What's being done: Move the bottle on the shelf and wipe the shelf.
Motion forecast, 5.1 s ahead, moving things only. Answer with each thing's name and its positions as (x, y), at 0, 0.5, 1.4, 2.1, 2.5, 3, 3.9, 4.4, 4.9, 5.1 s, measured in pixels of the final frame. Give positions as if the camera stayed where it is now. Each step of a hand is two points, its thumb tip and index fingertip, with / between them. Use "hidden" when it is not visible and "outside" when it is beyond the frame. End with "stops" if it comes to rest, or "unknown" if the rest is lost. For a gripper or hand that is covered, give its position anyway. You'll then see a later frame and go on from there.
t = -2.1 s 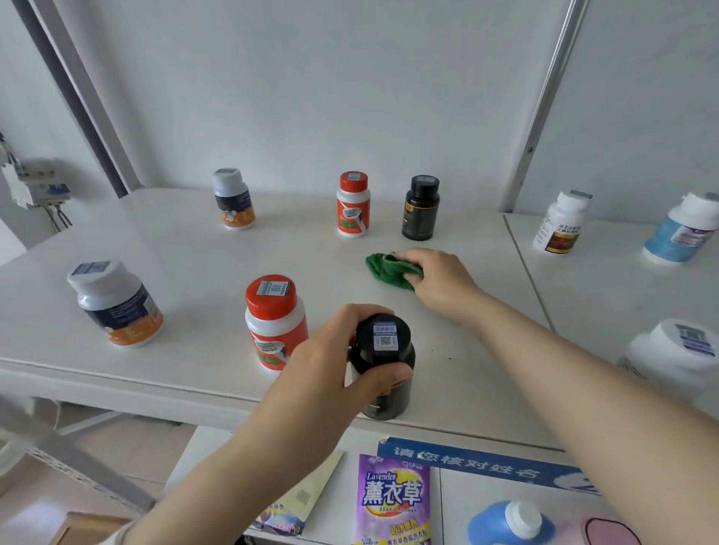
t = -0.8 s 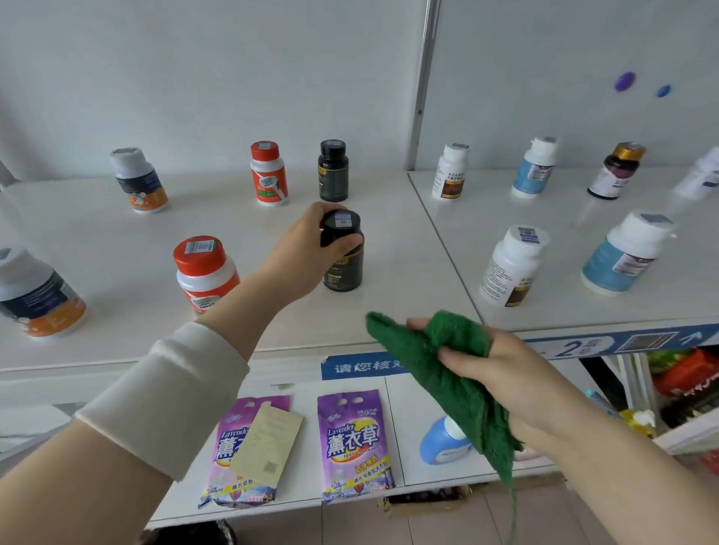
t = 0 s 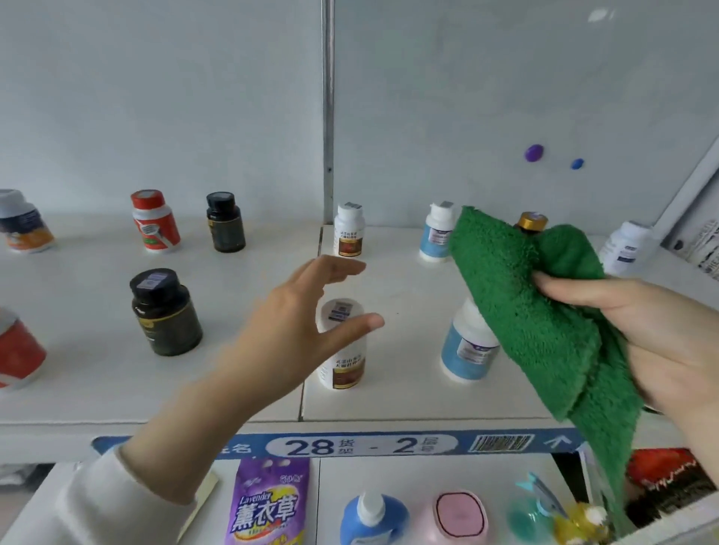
green cloth: (545, 320) (474, 256) (408, 304) (389, 290) (394, 296) (369, 317) (345, 468) (340, 319) (375, 301) (331, 324)
white bottle with brown label: (342, 346) (345, 345) (343, 343) (326, 325) (300, 330) (285, 326) (270, 310) (242, 284) (237, 300) (235, 297)
left hand: (389, 327)/(376, 264) (380, 330)/(380, 308) (362, 330)/(358, 313) (337, 312)/(338, 295) (311, 325)/(316, 301) (288, 318)/(303, 293) (274, 292)/(280, 267) (254, 263)/(255, 239) (249, 279)/(253, 256) (244, 278)/(249, 254)
right hand: (534, 297)/(501, 294) (455, 247)/(445, 238) (403, 307)/(374, 296) (379, 293)/(347, 272) (363, 282)/(359, 256) (368, 323)/(343, 289) (374, 460)/(310, 437) (339, 322)/(330, 299) (386, 301)/(377, 278) (336, 328)/(322, 301)

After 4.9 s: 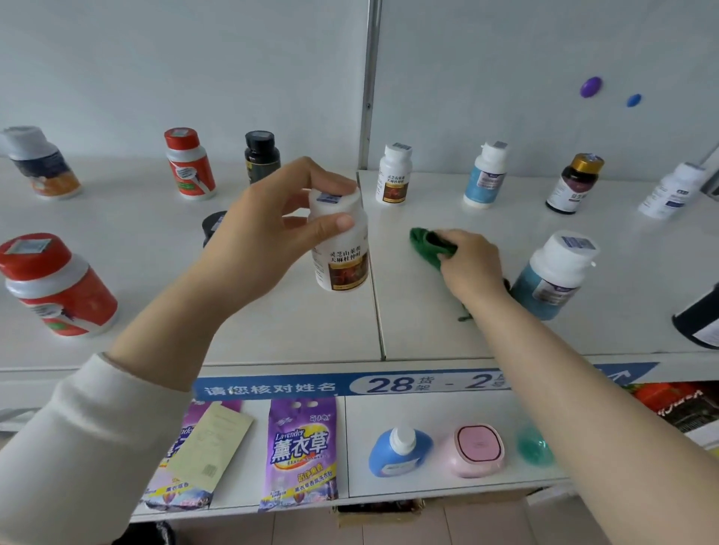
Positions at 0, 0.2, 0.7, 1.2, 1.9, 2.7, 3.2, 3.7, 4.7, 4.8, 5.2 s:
green cloth: (433, 247) (392, 270) (424, 226) (415, 441) (681, 369) (510, 234) (484, 234) (482, 215) (510, 328) (547, 371) (579, 257)
white bottle with brown label: (339, 239) (337, 237) (312, 232) (358, 263) (430, 274) stops
white bottle with light blue label: (554, 275) (554, 275) (554, 275) (554, 275) (554, 275) (548, 267) (517, 197) (489, 189) (517, 167) (529, 174) (549, 205)
left hand: (355, 216)/(356, 192) (350, 215)/(351, 189) (321, 209)/(322, 185) (376, 245)/(376, 219) (505, 251)/(497, 216) (623, 253)/(611, 209) (577, 164)/(578, 128) (539, 152)/(542, 118) (564, 116)/(555, 85) (577, 125)/(574, 91) (610, 163)/(607, 125)
right hand: (447, 247)/(434, 223) (398, 274)/(380, 247) (430, 225)/(420, 211) (427, 437)/(380, 411) (646, 337)/(646, 311) (520, 230)/(499, 213) (490, 229)/(469, 214) (492, 208)/(471, 190) (525, 328)/(487, 316) (551, 367)/(523, 368) (590, 245)/(570, 226)

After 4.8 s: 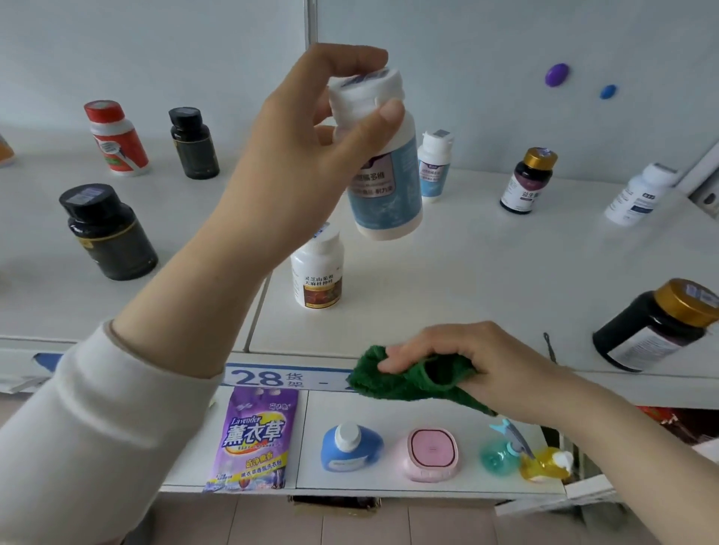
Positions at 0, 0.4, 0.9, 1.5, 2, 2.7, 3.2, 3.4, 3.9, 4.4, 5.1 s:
green cloth: (416, 379) (511, 259) (525, 288) (513, 380) (482, 327) (569, 245) (505, 215) (496, 220) (446, 181) (452, 175) (433, 232)
white bottle with light blue label: (377, 155) (404, 193) (438, 268) (426, 263) (427, 260) (459, 276) stops
white bottle with light blue label: (434, 165) (434, 165) (434, 165) (434, 165) (434, 165) (434, 165) (434, 165) (433, 164) (415, 124) (405, 112) (427, 166)
left hand: (399, 96)/(394, 55) (444, 143)/(442, 99) (477, 251)/(484, 208) (454, 243)/(456, 206) (457, 240)/(455, 203) (507, 253)/(485, 195) (444, 150)/(443, 116) (445, 152)/(457, 116) (424, 99)/(433, 80) (415, 84)/(426, 65) (439, 143)/(454, 127)
right hand: (431, 374)/(381, 373) (521, 246)/(505, 224) (532, 264)/(505, 237) (506, 364)/(465, 335) (503, 337)/(468, 295) (567, 208)/(564, 189) (504, 189)/(506, 188) (503, 192)/(499, 185) (458, 181)/(448, 163) (465, 173)/(452, 159) (447, 235)/(410, 215)

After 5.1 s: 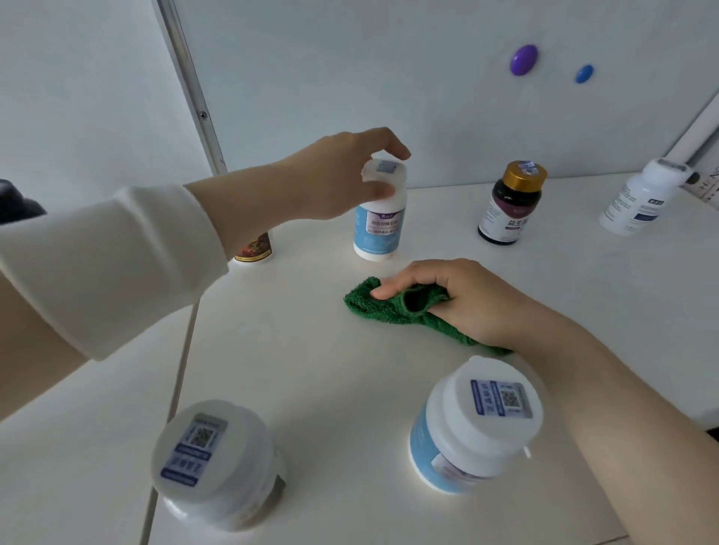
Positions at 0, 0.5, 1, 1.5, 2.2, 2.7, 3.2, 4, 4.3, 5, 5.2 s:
green cloth: (407, 307) (434, 323) (500, 393) (608, 527) outside outside outside (556, 283) (647, 373) outside (618, 333)
white bottle with light blue label: (472, 427) (472, 427) (459, 423) (420, 464) (487, 436) stops
dark bottle with gold cap: outside outside outside outside outside outside outside (646, 353) (668, 328) (707, 338) outside
left hand: (393, 181)/(409, 153) (408, 183)/(427, 150) (544, 455)/(558, 380) (509, 485)/(559, 398) (586, 471)/(584, 386) outside outside outside/(689, 296) outside/(692, 275) outside outside
right hand: (425, 304)/(370, 291) (448, 339)/(405, 317) (515, 380)/(457, 364) (585, 477)/(524, 467) outside outside outside (577, 285)/(539, 258) (630, 343)/(584, 330) (704, 443)/(711, 468) (645, 326)/(589, 297)

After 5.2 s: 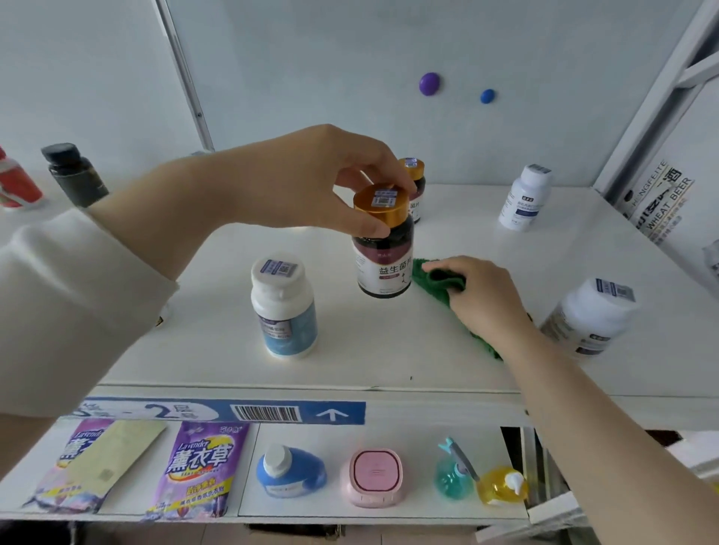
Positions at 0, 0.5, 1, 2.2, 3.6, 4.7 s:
green cloth: (442, 284) (499, 474) (715, 506) (608, 369) (673, 442) (689, 324)
dark bottle with gold cap: (383, 242) (405, 269) (457, 319) (444, 309) stops
white bottle with navy stripe: (589, 318) (589, 318) (589, 318) (618, 254) (620, 239) (593, 308)
left hand: (395, 230)/(426, 191) (423, 261)/(457, 217) (485, 325)/(512, 290) (686, 225)/(643, 181) (673, 191)/(653, 162) (646, 284)/(629, 248)
right hand: (460, 280)/(424, 255) (498, 452)/(451, 455) (667, 451)/(663, 410) (613, 381)/(574, 350) (667, 429)/(661, 440) (714, 336)/(666, 294)

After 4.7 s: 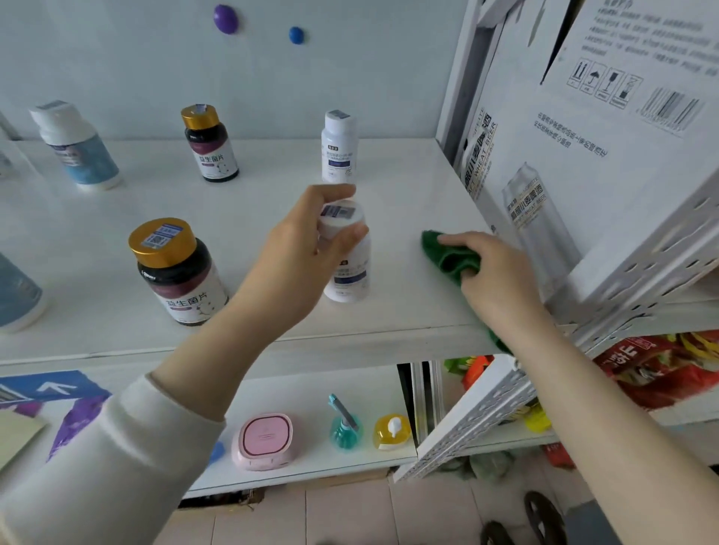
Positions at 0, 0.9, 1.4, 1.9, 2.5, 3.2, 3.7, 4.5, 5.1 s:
green cloth: (455, 262) (463, 218) (419, 166) (404, 156) (368, 154) (350, 232) (399, 193) (391, 254) (354, 352)
white bottle with navy stripe: (344, 252) (345, 260) (345, 260) (345, 260) (345, 260) (345, 260) (345, 260) (346, 265) (273, 214)
white bottle with navy stripe: (339, 147) (339, 147) (338, 146) (299, 52) (291, 60) (297, 103) (319, 150) (323, 144) (323, 144)
left hand: (362, 222)/(358, 187) (380, 154)/(364, 119) (348, 139)/(347, 119) (312, 29)/(299, 14) (300, 39)/(291, 20) (308, 83)/(298, 64) (332, 137)/(323, 118) (390, 261)/(388, 215) (342, 186)/(279, 159)
right hand: (472, 271)/(439, 235) (460, 186)/(453, 158) (432, 164)/(412, 137) (408, 143)/(380, 117) (372, 147)/(332, 121) (369, 239)/(327, 244) (408, 185)/(371, 160) (393, 239)/(346, 221) (363, 346)/(297, 340)

